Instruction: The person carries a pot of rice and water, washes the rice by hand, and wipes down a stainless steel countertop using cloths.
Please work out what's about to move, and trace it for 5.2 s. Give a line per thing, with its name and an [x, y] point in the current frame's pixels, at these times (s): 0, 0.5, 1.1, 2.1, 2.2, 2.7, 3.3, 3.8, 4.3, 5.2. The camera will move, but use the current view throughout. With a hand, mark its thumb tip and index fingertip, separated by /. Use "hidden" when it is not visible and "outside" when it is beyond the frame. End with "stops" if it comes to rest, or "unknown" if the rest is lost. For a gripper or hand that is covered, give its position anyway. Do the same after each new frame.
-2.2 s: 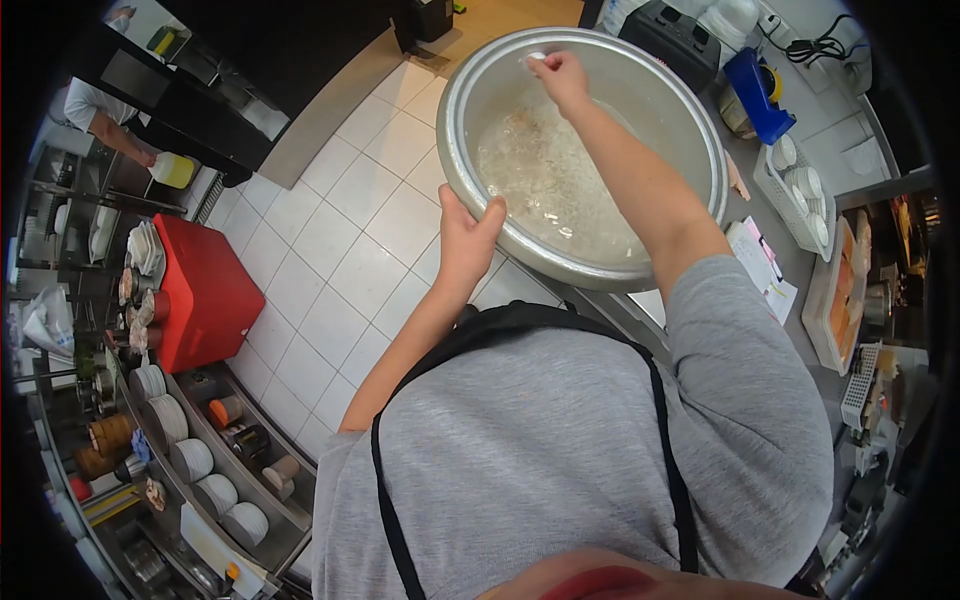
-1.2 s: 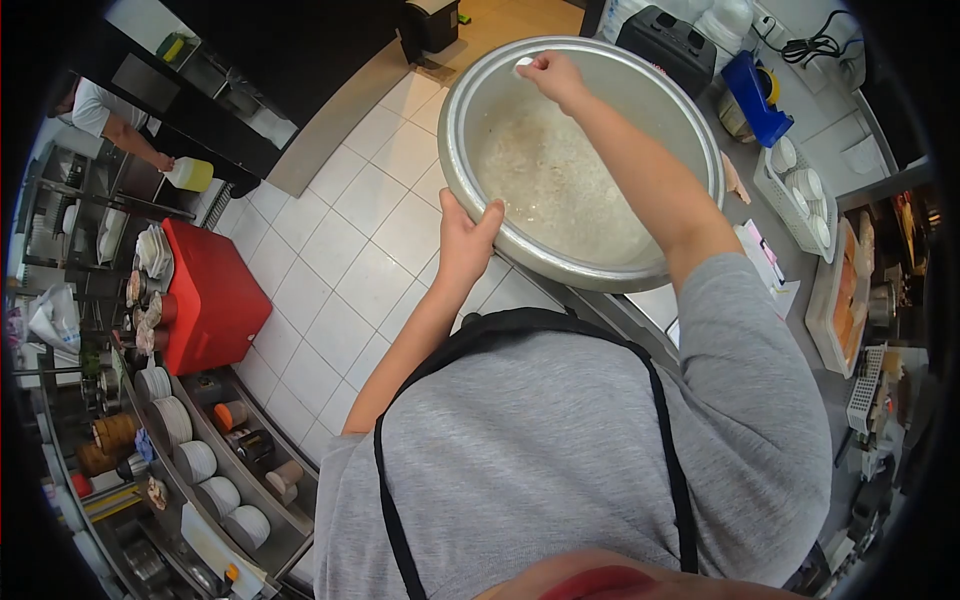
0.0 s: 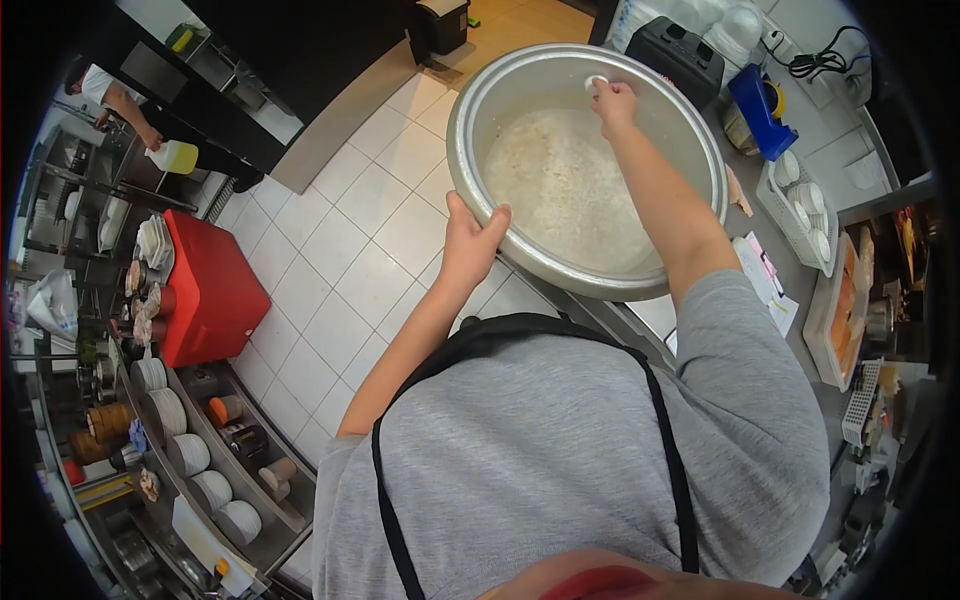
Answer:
small white cup: [595, 84] [539, 113] [487, 158] [548, 244] [559, 241] [606, 231] [650, 222] [650, 222] hidden hidden
left hand: [506, 205]/[481, 201] [506, 207]/[479, 202] [506, 206]/[481, 201] [500, 207]/[480, 191] [502, 206]/[482, 190] [505, 207]/[489, 189] [481, 249]/[475, 237] [540, 317]/[534, 308] [655, 497]/[659, 482] [797, 499]/[800, 493]
right hand: [592, 81]/[599, 89] [538, 109]/[542, 112] [485, 155]/[492, 155] [551, 250]/[545, 240] [586, 246]/[573, 232] [636, 228]/[634, 215] [691, 229]/[696, 226] [653, 389]/[673, 366] [588, 560]/[589, 564] [708, 567]/[705, 567]

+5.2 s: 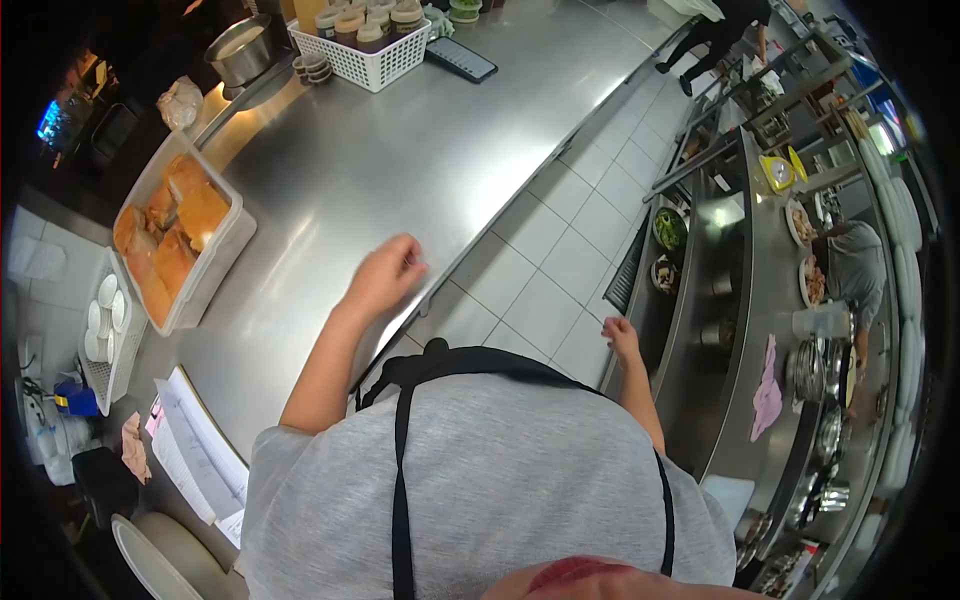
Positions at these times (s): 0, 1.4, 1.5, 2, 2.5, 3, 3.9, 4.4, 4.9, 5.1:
peach cleaning cloth: [135, 447] [135, 447] [135, 447] [135, 447] [135, 447] [135, 447] [136, 424] [126, 449] [345, 304] [445, 224]
left hand: [425, 272]/[416, 262] [288, 235]/[272, 260] [287, 229]/[269, 250] [422, 255]/[395, 253] [419, 554]/[415, 558] [344, 584]/[342, 586] [130, 443]/[129, 443] [80, 468]/[82, 451] [373, 294]/[346, 262] [476, 220]/[465, 188]
right hand: [603, 324]/[603, 325] [579, 188]/[580, 190] [566, 180]/[565, 179] [511, 219]/[513, 219] [445, 374]/[444, 366] [345, 476]/[339, 470] [513, 516]/[519, 511] [545, 411]/[547, 410] [586, 408]/[587, 411] [605, 348]/[606, 351]

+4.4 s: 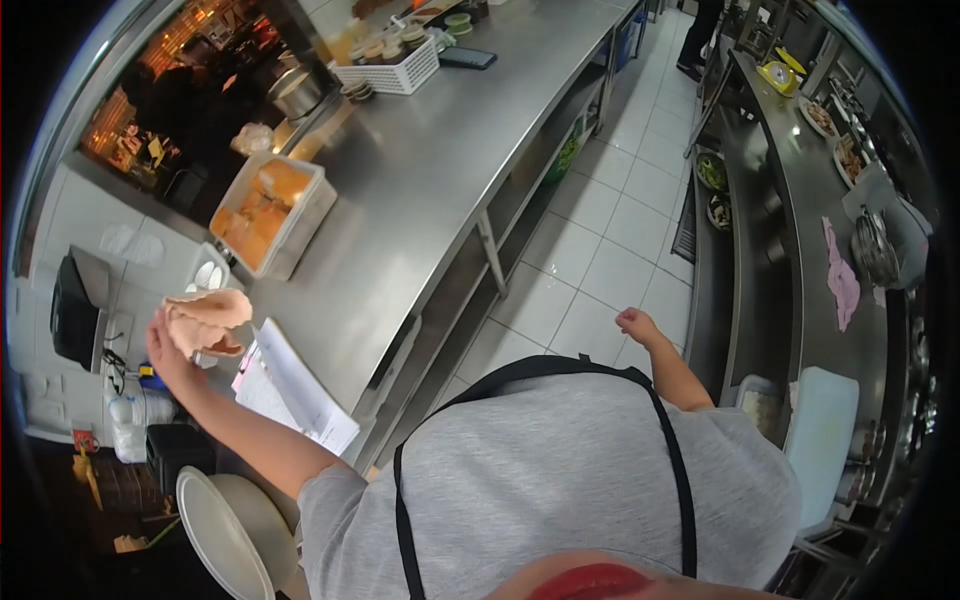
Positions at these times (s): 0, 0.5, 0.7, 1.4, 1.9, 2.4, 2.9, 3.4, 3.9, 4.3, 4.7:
peach cleaning cloth: [209, 321] [418, 220] [485, 147] [558, 40] [585, 27] [592, 3] outside outside outside [580, 38] [571, 29]
left hand: [157, 317]/[165, 313] [433, 212]/[409, 193] [503, 145]/[489, 128] [561, 31]/[546, 22] [594, 29]/[577, 18] unknown
right hand: [617, 320]/[620, 322] [661, 323]/[665, 329] [664, 260]/[667, 265] [715, 226]/[718, 232] [704, 118]/[706, 124] [705, 90]/[707, 93] [694, 65]/[698, 68] [680, 53]/[683, 57] [649, 35]/[650, 37] [641, 51]/[641, 52] [632, 12]/[630, 18]

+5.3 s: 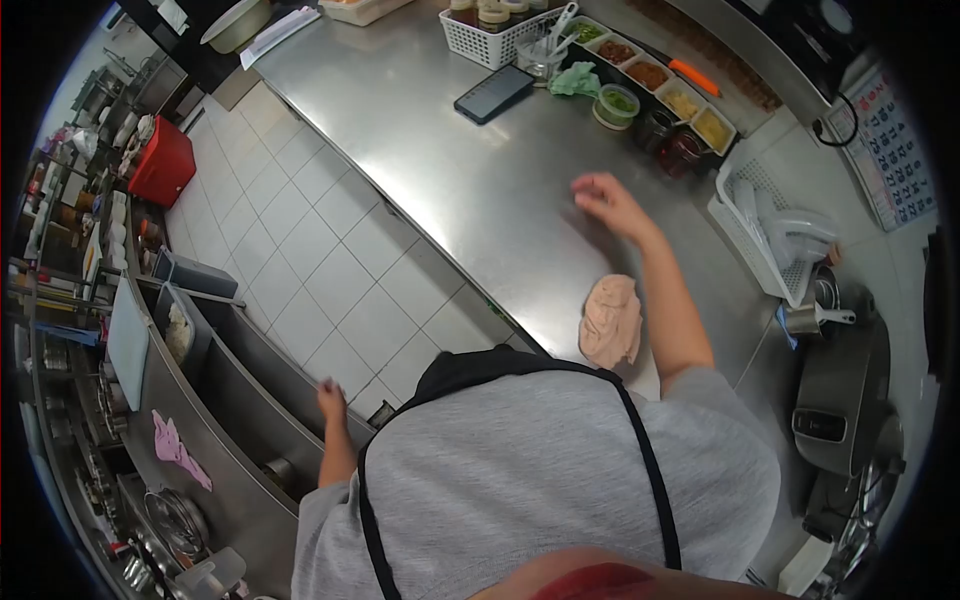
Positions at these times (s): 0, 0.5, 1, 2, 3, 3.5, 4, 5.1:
green cleaning cloth: [576, 81] [576, 77] [479, 165] [501, 173] [528, 242] [509, 185] [516, 196] [574, 94]
left hand: [335, 382]/[330, 376] [336, 346]/[335, 345] [431, 135]/[440, 103] [434, 171]/[446, 157] [489, 199]/[488, 182] [505, 167]/[514, 143] [486, 147]/[490, 122] [379, 234]/[373, 222]
right hand: [580, 201]/[579, 189] [565, 79]/[572, 79] [494, 125]/[503, 111] [590, 180]/[609, 168] [594, 238]/[602, 233] [531, 189]/[550, 187] [539, 189]/[550, 175] [550, 86]/[569, 75]

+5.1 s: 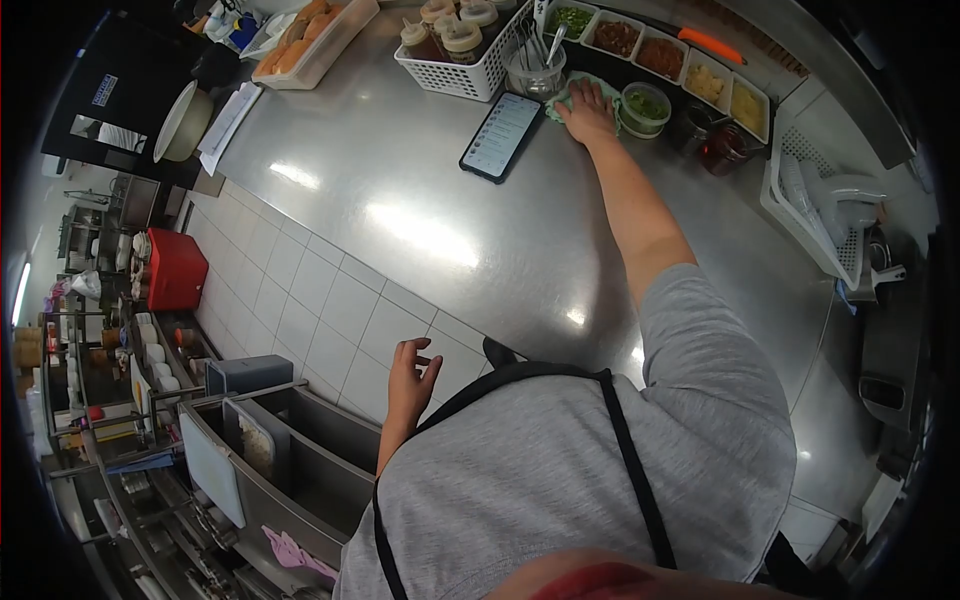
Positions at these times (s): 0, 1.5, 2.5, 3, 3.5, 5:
green cleaning cloth: [586, 103] [589, 235] [583, 133] [582, 104] [580, 108] [594, 94]
left hand: [439, 359]/[427, 346] [485, 333]/[482, 318] stops
right hand: [558, 105]/[574, 81] [604, 214]/[606, 204] [571, 118]/[580, 105] [572, 97]/[590, 80] [573, 132]/[577, 111] [566, 105]/[579, 78]

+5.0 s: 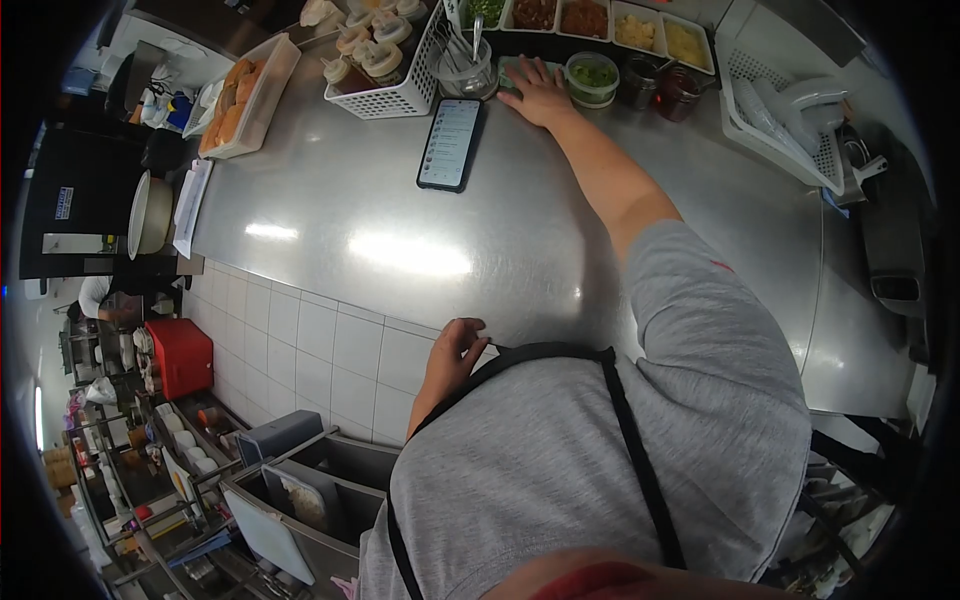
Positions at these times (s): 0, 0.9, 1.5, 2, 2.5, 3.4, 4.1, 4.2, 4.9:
peach cleaning cloth: hidden [532, 346] [542, 382] [538, 363] [596, 212] [574, 282] [577, 289] [578, 284] [590, 304]
green cleaning cloth: [530, 75] [536, 99] stops
left hand: [485, 340]/[479, 328] [529, 324]/[521, 316] [561, 361]/[512, 323] [459, 308]/[457, 294] [426, 172]/[418, 156] [508, 286]/[504, 274] [480, 267]/[477, 263] [472, 256]/[468, 252] [555, 280]/[549, 263]
right hand: [503, 95]/[510, 65] [561, 339]/[579, 329] [508, 326]/[525, 306] [612, 313]/[616, 288] [765, 187]/[749, 161] [645, 288]/[649, 280] [665, 278]/[674, 276] [675, 260]/[682, 262] [640, 275]/[646, 270]

